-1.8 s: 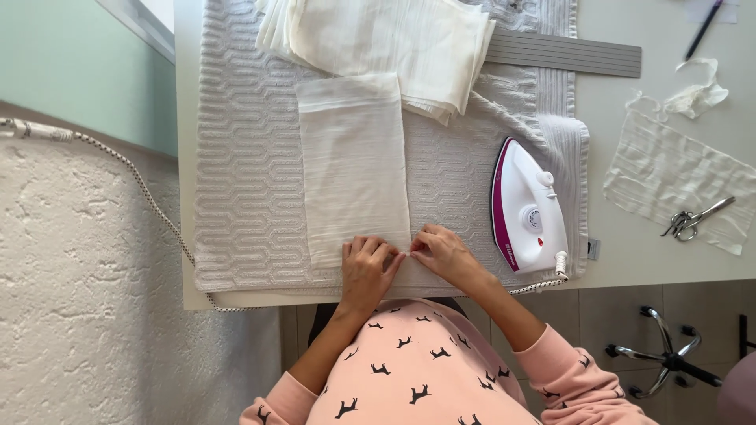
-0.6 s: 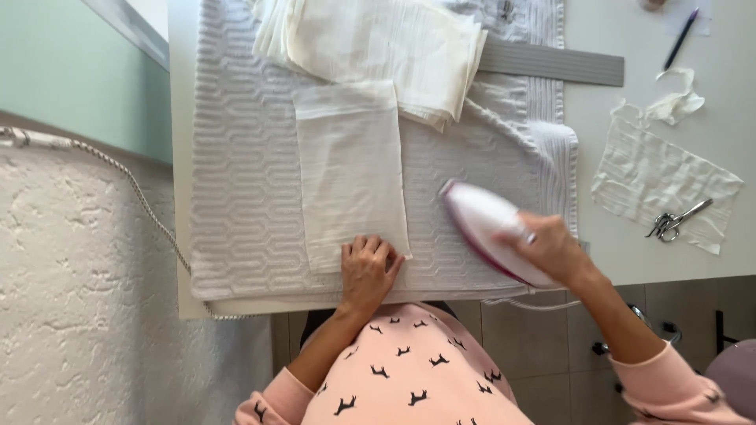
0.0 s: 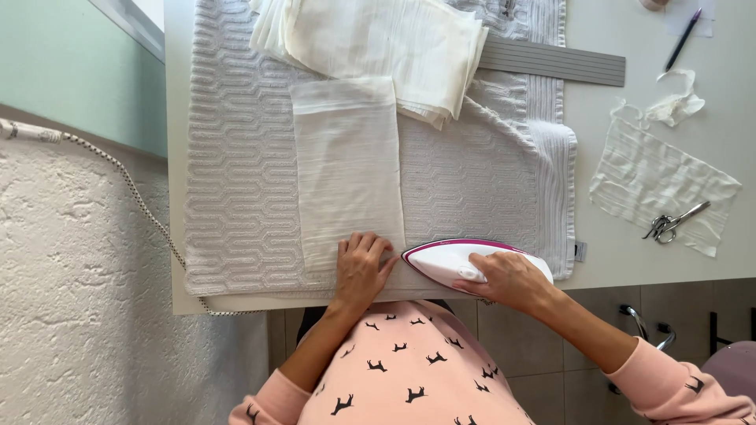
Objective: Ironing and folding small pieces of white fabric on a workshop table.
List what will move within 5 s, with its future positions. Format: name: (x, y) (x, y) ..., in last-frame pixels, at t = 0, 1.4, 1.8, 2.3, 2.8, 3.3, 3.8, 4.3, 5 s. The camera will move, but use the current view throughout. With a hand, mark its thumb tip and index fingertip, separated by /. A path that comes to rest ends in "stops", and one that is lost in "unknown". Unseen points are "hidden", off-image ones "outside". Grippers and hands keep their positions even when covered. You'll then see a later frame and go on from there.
white and magenta iron: (472, 264) (429, 263) (429, 261) (428, 263) (429, 263) (417, 260) (389, 258) (365, 257) (362, 259)
left hand: (398, 258)/(389, 253) (354, 260)/(346, 261) (328, 271)/(318, 261) (323, 268)/(321, 264) (315, 259)/(304, 265) (317, 258)/(303, 264) (310, 256)/(294, 250) (276, 239)/(280, 222) (271, 241)/(282, 227)
right hand: (457, 284)/(478, 272) (412, 285)/(434, 270) (413, 283)/(434, 269) (411, 283)/(433, 270) (410, 283)/(432, 270) (397, 283)/(419, 268) (366, 280)/(393, 264) (342, 280)/(369, 266) (342, 287)/(365, 268)

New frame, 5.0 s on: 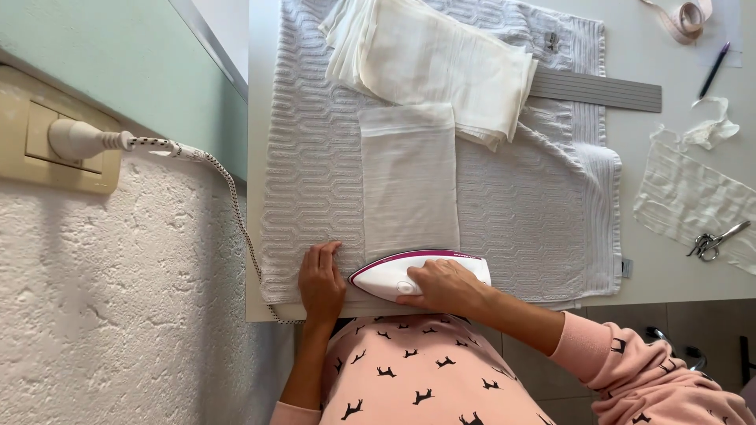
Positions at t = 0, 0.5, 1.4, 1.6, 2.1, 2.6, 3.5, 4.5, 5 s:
white and magenta iron: (417, 275) (457, 276) (428, 273) (407, 276) (389, 282) (383, 286) (449, 281) (569, 236) (569, 236)
smooth white fabric piece: (410, 183) (410, 183) (410, 183) (410, 183) (410, 183) (410, 183) (410, 183) (396, 185) (390, 167)
left hand: (331, 258)/(342, 244) (351, 276)/(359, 256) (357, 306)/(356, 279) (332, 297)/(332, 272) (320, 266)/(318, 243) (309, 265)/(311, 243) (383, 302)/(383, 268) (364, 120)/(338, 108) (359, 123)/(354, 120)
right hand: (401, 302)/(420, 284) (439, 293)/(460, 282) (406, 295)/(429, 279) (386, 294)/(410, 280) (364, 300)/(390, 285) (365, 301)/(389, 288) (428, 287)/(449, 277) (444, 154)/(454, 146) (414, 147)/(415, 147)

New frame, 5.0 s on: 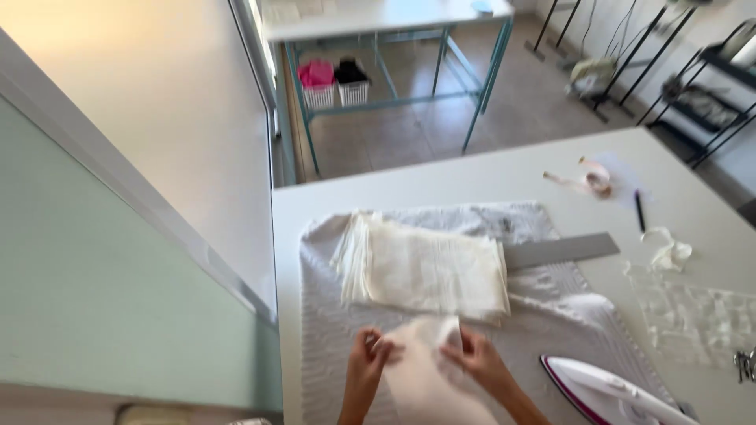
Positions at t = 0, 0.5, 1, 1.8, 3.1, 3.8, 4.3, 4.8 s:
white and magenta iron: (608, 396) (608, 396) (608, 396) (608, 396) (608, 396) (622, 408) outside outside
smooth white fabric piece: (428, 378) outside outside outside outside outside outside outside
left hand: (389, 343)/(383, 340) (377, 407)/(381, 385) (468, 394)/(476, 379) (501, 394)/(500, 396) outside/(495, 400) outside/(494, 398) outside/(495, 395) (476, 388)/(476, 380)
right hand: (443, 352)/(443, 349) outside outside outside outside outside/(626, 418) outside outside

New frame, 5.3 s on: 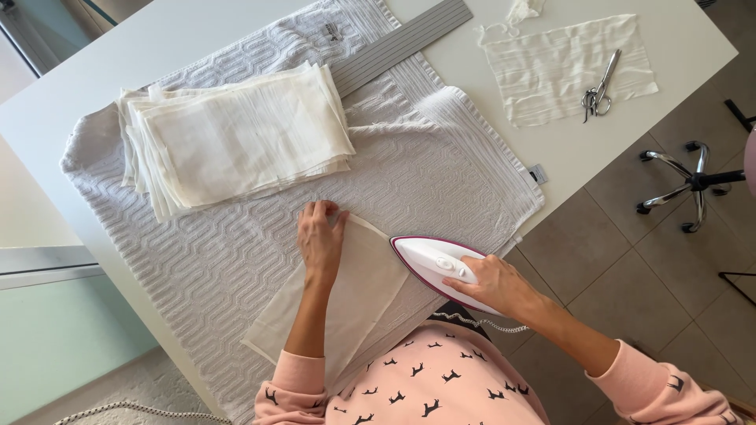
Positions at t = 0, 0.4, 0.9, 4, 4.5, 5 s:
white and magenta iron: (446, 270) (442, 268) (437, 264) (401, 244) (453, 265) (508, 232)
smooth white fabric piece: (334, 295) (337, 298) (333, 295) (320, 324) (320, 324) (328, 303)
left hand: (347, 215)/(336, 212) (345, 214)/(337, 217) (344, 207)/(337, 211) (384, 308)/(354, 293) (351, 267)/(312, 252) (409, 251)/(409, 237)
right hand: (445, 282)/(466, 282) (443, 281)/(463, 279) (436, 275)/(459, 274) (387, 252)/(402, 240) (440, 285)/(457, 276) (495, 242)/(519, 238)

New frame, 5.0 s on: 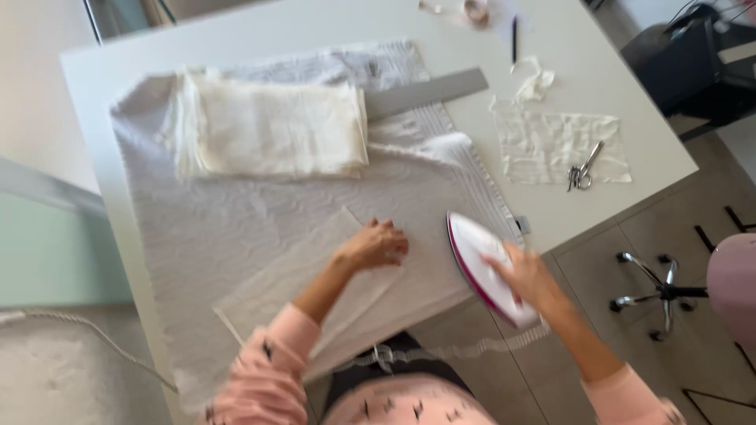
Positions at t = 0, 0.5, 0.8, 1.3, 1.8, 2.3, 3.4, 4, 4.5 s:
white and magenta iron: (490, 267) (464, 214) (472, 216) stops
smooth white fabric piece: (310, 289) (307, 280) (312, 286) (288, 237) (274, 149) (287, 137) stops
wrinkled white fabric piece: (561, 146) (561, 146) (561, 146) (561, 146) (561, 146) (561, 146) (573, 142) (569, 145) (537, 163)
metal scissors: (584, 169) (584, 169) (584, 169) (584, 169) (584, 169) (630, 118) (554, 143) (530, 124) (597, 132)
left hand: (396, 264)/(399, 250) (391, 271)/(394, 261) (386, 264)/(390, 255) (301, 160)/(303, 154) (178, 95)/(170, 89) (400, 98)/(402, 88) (488, 120)/(489, 117) (488, 123)/(492, 107) (487, 119)/(503, 93)
right hand: (478, 258)/(499, 264) (473, 203)/(489, 191) (407, 268)/(414, 251) (316, 302)/(317, 282) (348, 113)/(347, 91) (567, 129)/(576, 123) (538, 151)/(524, 141) (505, 129)/(504, 142) (575, 149)/(589, 137)

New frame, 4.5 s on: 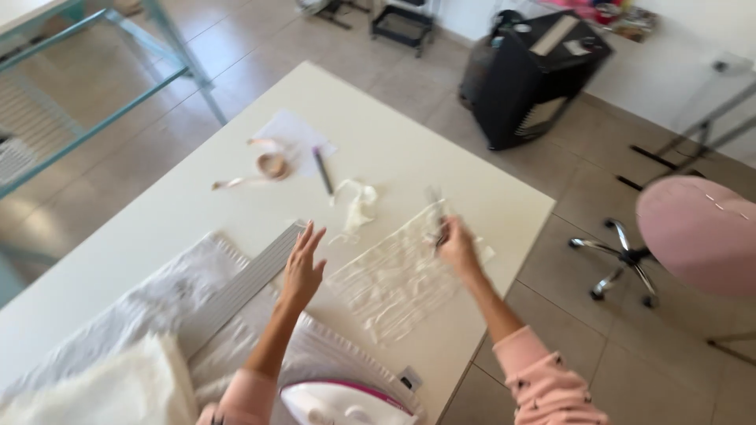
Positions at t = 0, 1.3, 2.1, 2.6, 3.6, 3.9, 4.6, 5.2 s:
white and magenta iron: (345, 405) (345, 405) (345, 405) (345, 405) (354, 422) outside outside outside
wrinkled white fabric piece: (404, 274) outside outside outside outside stops
metal scissors: (439, 222) (475, 238) stops
left hand: (323, 265)/(324, 236) outside outside outside outside outside outside outside
right hand: (432, 242)/(438, 224) outside outside outside outside outside outside outside

